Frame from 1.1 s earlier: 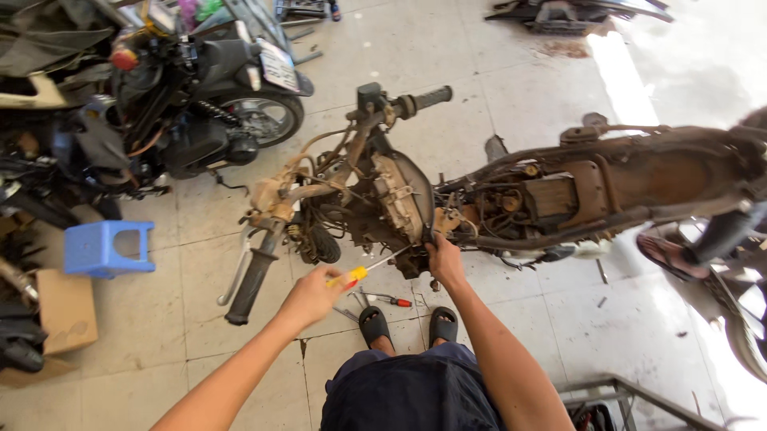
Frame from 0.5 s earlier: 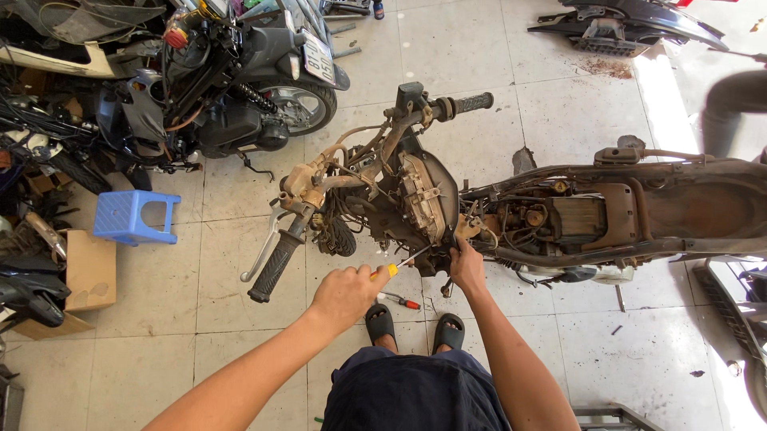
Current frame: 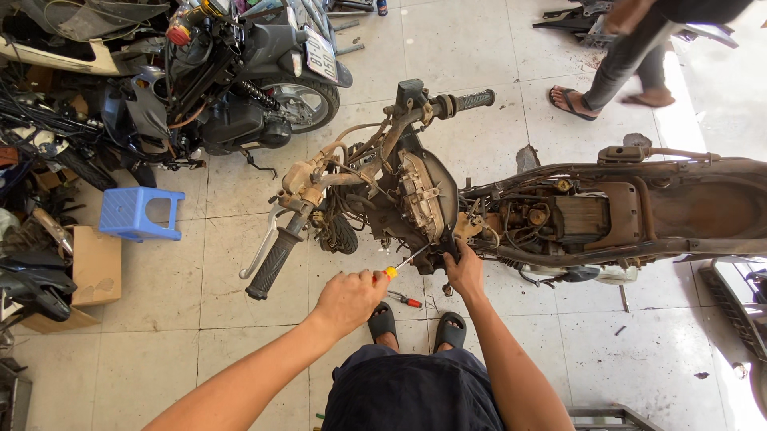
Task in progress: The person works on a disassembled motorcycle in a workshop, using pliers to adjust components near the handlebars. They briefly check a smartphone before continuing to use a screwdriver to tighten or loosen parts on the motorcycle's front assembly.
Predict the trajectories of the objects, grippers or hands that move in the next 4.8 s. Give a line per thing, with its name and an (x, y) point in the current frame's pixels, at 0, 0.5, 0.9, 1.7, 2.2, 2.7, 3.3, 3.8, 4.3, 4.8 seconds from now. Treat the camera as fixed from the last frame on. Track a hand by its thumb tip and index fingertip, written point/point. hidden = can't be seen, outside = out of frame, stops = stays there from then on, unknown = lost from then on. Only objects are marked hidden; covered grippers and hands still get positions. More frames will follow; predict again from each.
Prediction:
yellow and red screwdriver: (392, 272) (391, 267) (388, 269) (395, 275) (410, 268) (422, 270) (421, 274) (424, 272) (433, 277) (448, 285)
left hand: (378, 292)/(377, 281) (381, 291)/(370, 285) (378, 290)/(369, 280) (386, 306)/(385, 285) (406, 274)/(400, 295) (425, 313)/(405, 290) (393, 278)/(390, 288) (435, 235)/(438, 240) (454, 228)/(454, 240) (453, 230)/(445, 240)
right hand: (445, 255)/(454, 242) (448, 256)/(458, 241) (448, 256)/(459, 241) (442, 263)/(459, 242) (417, 272)/(409, 259) (428, 274)/(417, 263) (430, 261)/(414, 264) (430, 263)/(420, 262) (436, 262)/(434, 265) (443, 266)/(442, 274)

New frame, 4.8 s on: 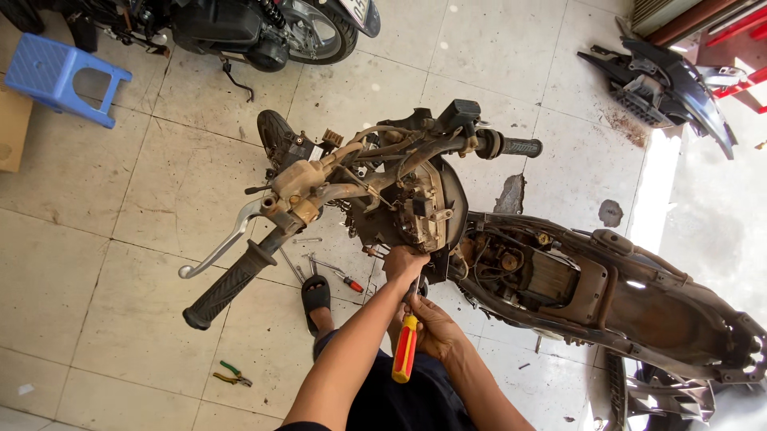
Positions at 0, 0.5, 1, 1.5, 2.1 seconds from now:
yellow and red screwdriver: (410, 323) (422, 364) (428, 360) (432, 349) (449, 267)
left hand: (433, 261)/(421, 266) (424, 259)/(423, 259) (431, 263)/(422, 264) (430, 256)/(425, 253) (407, 271)/(399, 265)
right hand: (412, 301)/(408, 309) (418, 342)/(413, 336) (433, 336)/(426, 328) (441, 325)/(433, 320) (430, 251)/(436, 245)

